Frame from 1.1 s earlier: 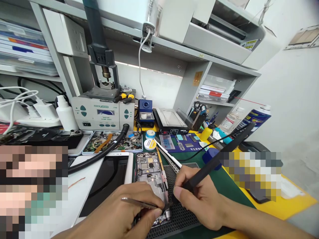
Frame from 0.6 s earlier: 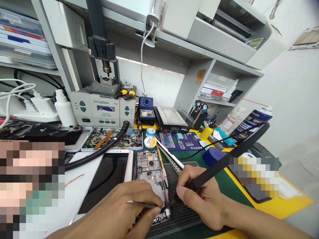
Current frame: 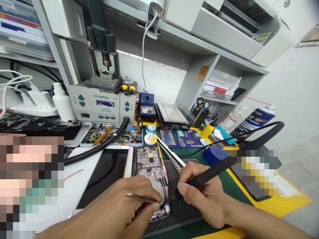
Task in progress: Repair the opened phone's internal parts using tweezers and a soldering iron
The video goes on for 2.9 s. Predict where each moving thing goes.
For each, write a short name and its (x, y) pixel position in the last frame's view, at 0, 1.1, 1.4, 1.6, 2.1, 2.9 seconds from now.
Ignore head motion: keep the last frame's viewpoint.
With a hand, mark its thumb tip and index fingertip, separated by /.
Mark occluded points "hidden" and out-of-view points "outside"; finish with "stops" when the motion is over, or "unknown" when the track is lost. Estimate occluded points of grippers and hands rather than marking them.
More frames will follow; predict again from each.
black soldering iron: (218, 169) (227, 175) (228, 175) (228, 176) stops
left hand: (155, 200)/(164, 212) (154, 203)/(163, 205) (155, 202)/(164, 212) (156, 202)/(164, 210) (154, 208)/(162, 207) (154, 211)/(161, 209)
right hand: (180, 183)/(184, 195) (180, 190)/(183, 198) (180, 192)/(184, 199) (180, 191)/(186, 199) (177, 191)/(185, 198) (178, 194)/(186, 202)

